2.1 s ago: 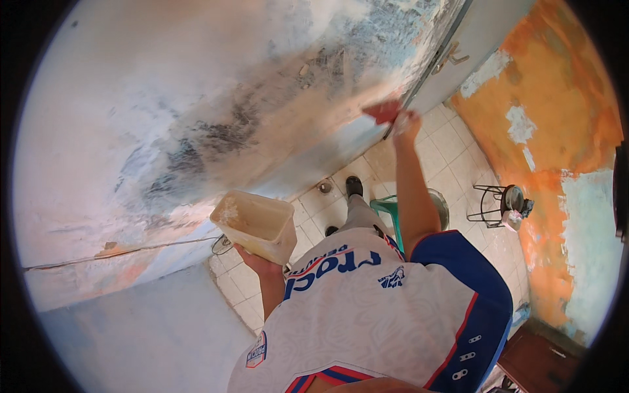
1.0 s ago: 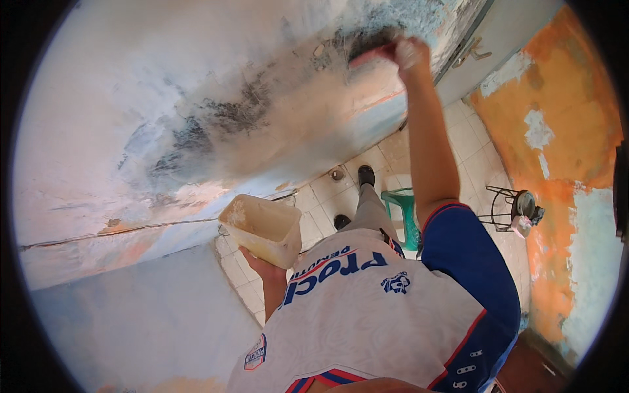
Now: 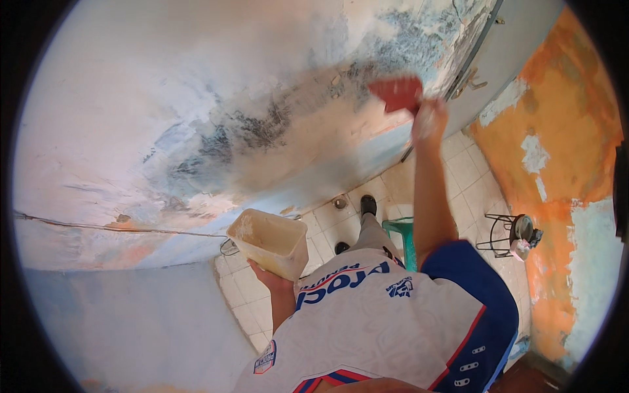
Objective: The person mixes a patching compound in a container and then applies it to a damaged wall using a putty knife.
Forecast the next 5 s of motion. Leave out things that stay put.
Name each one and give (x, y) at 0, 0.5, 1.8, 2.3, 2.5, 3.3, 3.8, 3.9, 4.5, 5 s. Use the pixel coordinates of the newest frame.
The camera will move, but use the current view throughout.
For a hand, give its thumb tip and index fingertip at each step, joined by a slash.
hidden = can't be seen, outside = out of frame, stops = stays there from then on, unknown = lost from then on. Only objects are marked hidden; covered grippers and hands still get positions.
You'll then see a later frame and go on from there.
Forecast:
white plastic tub of patching compound: (268, 242) (271, 244) (279, 242) (278, 238) (277, 248) (274, 247) (282, 242) (285, 242) (280, 242) (288, 215)
red putty knife: (397, 93) (360, 93) (372, 119) (374, 138) (365, 81) (359, 89) (387, 155) (381, 142) (389, 152) (423, 101)
left hand: (250, 257)/(261, 236) (250, 260)/(263, 241) (256, 259)/(268, 241) (255, 256)/(268, 238) (254, 264)/(266, 245) (252, 262)/(263, 242) (257, 257)/(270, 239) (259, 255)/(274, 237) (258, 256)/(270, 238) (265, 223)/(283, 210)
right hand: (419, 95)/(417, 97) (376, 77)/(375, 84) (384, 110)/(384, 118) (383, 128)/(383, 137) (387, 66)/(384, 71) (377, 78)/(378, 81) (395, 146)/(398, 149) (392, 136)/(394, 140) (404, 146)/(405, 147) (447, 103)/(449, 107)

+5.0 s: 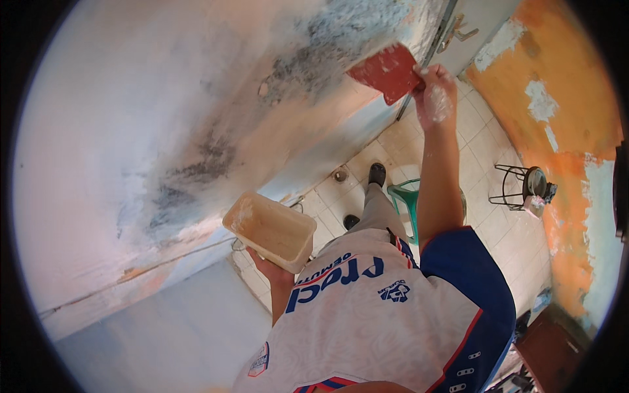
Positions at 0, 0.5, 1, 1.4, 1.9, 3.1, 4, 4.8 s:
white plastic tub of patching compound: (269, 231) (273, 226) (267, 241) (272, 238) (273, 235) (242, 251) hidden hidden
red putty knife: (386, 72) (362, 81) (380, 117) (389, 43) (373, 84) (237, 297) (242, 294) (250, 284)
left hand: (249, 247)/(263, 227) (254, 233)/(269, 214) (245, 253)/(262, 234) (252, 251)/(268, 233) (251, 248)/(267, 230) (220, 291)/(215, 252) unknown
right hand: (418, 68)/(421, 74) (380, 66)/(384, 74) (395, 108)/(397, 113) (420, 36)/(419, 45) (382, 73)/(390, 81) (248, 298)/(236, 291) (253, 296)/(244, 290) (258, 283)/(250, 278)

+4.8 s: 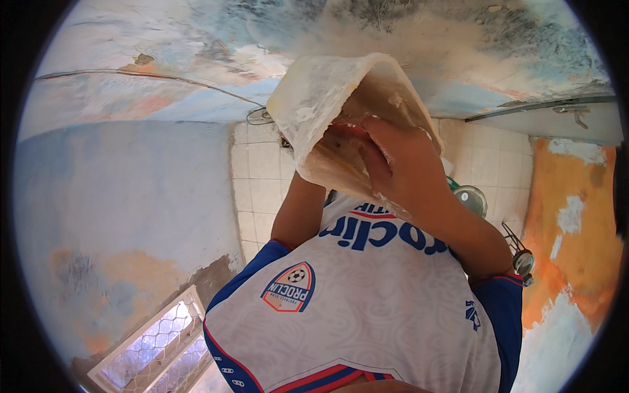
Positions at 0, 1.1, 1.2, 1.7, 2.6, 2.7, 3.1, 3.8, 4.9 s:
white plastic tub of patching compound: hidden hidden (388, 123) (404, 107) (363, 123) (359, 127) (361, 127) (359, 133) (362, 133)
red putty knife: (350, 136) (449, 158) (464, 142) (487, 106) (517, 73) (545, 75) (507, 85) (521, 73) (562, 93)
right hand: (362, 142)/(358, 129) (468, 167)/(457, 134) (480, 146)/(470, 118) (505, 114)/(505, 99) (535, 73)/(530, 74) (558, 74)/(550, 70) (524, 82)/(518, 80) (541, 71)/(531, 74) (572, 100)/(566, 94)

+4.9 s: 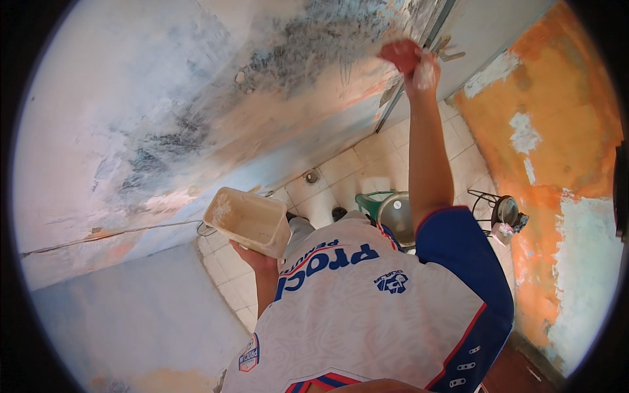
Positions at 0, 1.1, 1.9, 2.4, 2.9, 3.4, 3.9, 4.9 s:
white plastic tub of patching compound: (248, 221) (241, 231) (243, 229) (243, 231) (237, 227) (209, 214) (199, 212) (228, 212)
red putty knife: (399, 55) (383, 78) (357, 70) (355, 100) (356, 112) (369, 115) (395, 63) (358, 74)
left hand: (231, 239)/(243, 217) (227, 250)/(233, 226) (228, 251)/(235, 226) (229, 252)/(237, 228) (221, 245)/(232, 224) (192, 227)/(207, 203) (184, 220)/(198, 199) (212, 227)/(224, 204)
right hand: (413, 51)/(404, 52) (398, 65)/(388, 73) (375, 52)/(370, 62) (370, 84)/(363, 89) (370, 97)/(365, 101) (382, 103)/(376, 105) (416, 60)/(404, 57) (377, 62)/(371, 67)

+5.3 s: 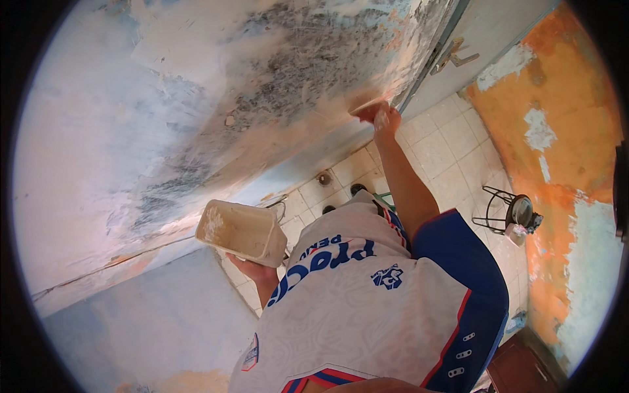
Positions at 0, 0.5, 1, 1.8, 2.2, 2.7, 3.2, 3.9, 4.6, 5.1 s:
red putty knife: (369, 111) (381, 120) (389, 78) (358, 105) (309, 114) (343, 150) (322, 111) (319, 65) (345, 63) (319, 127)
left hand: (228, 250)/(237, 226) (227, 251)/(238, 228) (226, 260)/(235, 238) (218, 253)/(228, 231) (220, 255)/(231, 235) (221, 253)/(230, 233) (223, 256)/(234, 238) (222, 258)/(231, 239) (219, 255)/(227, 234) (224, 256)/(232, 237)
right hand: (385, 97)/(379, 104) (394, 109)/(388, 115) (411, 77)/(404, 77) (382, 102)/(374, 98) (329, 95)/(322, 102) (357, 136)/(350, 139) (342, 110)/(334, 103) (350, 63)/(333, 58) (381, 57)/(372, 54) (338, 116)/(328, 120)

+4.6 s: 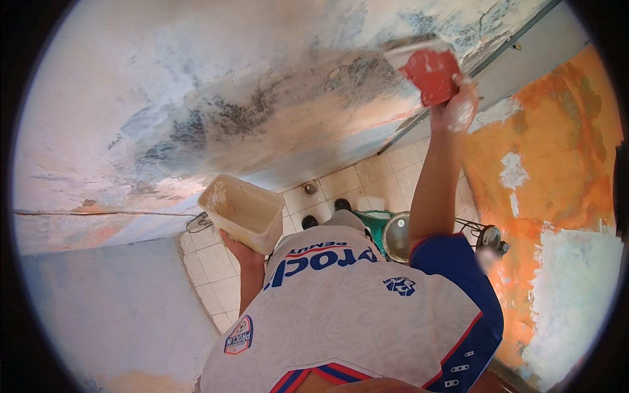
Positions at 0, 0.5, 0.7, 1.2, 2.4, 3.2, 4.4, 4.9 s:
white plastic tub of patching compound: (242, 212) (245, 216) (244, 217) (239, 215) (238, 216) (240, 213) (276, 207) (281, 203)
red putty knife: (428, 72) (349, 124) (399, 73) (369, 152) (415, 81) (404, 91) (387, 132) (398, 81)
left hand: (221, 226)/(234, 205) (225, 230)/(238, 211) (222, 230)/(236, 212) (218, 227)/(231, 207) (218, 228)/(232, 209) (220, 225)/(235, 207) (256, 220)/(271, 199) (262, 217)/(274, 195)
right hand: (453, 76)/(448, 72) (369, 119)/(359, 121) (416, 67)/(406, 66) (384, 140)/(376, 141) (436, 79)/(428, 75) (418, 83)/(411, 87) (403, 124)/(399, 126) (417, 71)/(411, 76)

